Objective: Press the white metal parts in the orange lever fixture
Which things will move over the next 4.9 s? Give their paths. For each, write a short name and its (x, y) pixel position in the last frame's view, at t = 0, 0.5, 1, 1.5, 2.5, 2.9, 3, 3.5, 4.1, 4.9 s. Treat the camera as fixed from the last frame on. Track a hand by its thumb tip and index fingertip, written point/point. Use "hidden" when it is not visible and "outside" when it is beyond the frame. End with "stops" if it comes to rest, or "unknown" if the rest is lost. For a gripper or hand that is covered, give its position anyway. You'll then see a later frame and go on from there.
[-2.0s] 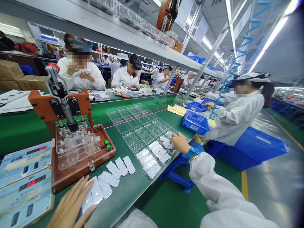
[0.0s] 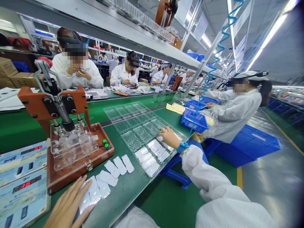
white metal plate: (84, 199) (84, 199) (84, 199) (84, 199) (67, 152) (66, 154) (64, 155) (60, 157) (44, 165) outside
white metal plate: (94, 190) (94, 190) (94, 190) (94, 190) (92, 150) (85, 147) (85, 147) (84, 148) (76, 150) (76, 150)
press lever with red knob: (43, 65) (43, 65) (43, 65) (43, 65) (43, 65) (43, 65) (43, 65) (43, 65) (43, 65) (38, 94)
left hand: (85, 205)/(89, 182) (85, 205)/(90, 182) (84, 207)/(89, 183) (87, 205)/(89, 181) (73, 156)/(77, 143) (72, 157)/(74, 142) (72, 157)/(74, 142) (72, 154)/(77, 141) (65, 156)/(70, 143) (37, 204)/(33, 165)
right hand: (165, 140)/(159, 136) (174, 147)/(171, 143) (168, 144)/(167, 136) (173, 146)/(169, 146) (90, 163)/(85, 147) (85, 153)/(78, 145) (85, 153)/(79, 145) (85, 151)/(77, 147) (97, 122)/(92, 121) (23, 103)/(5, 88)

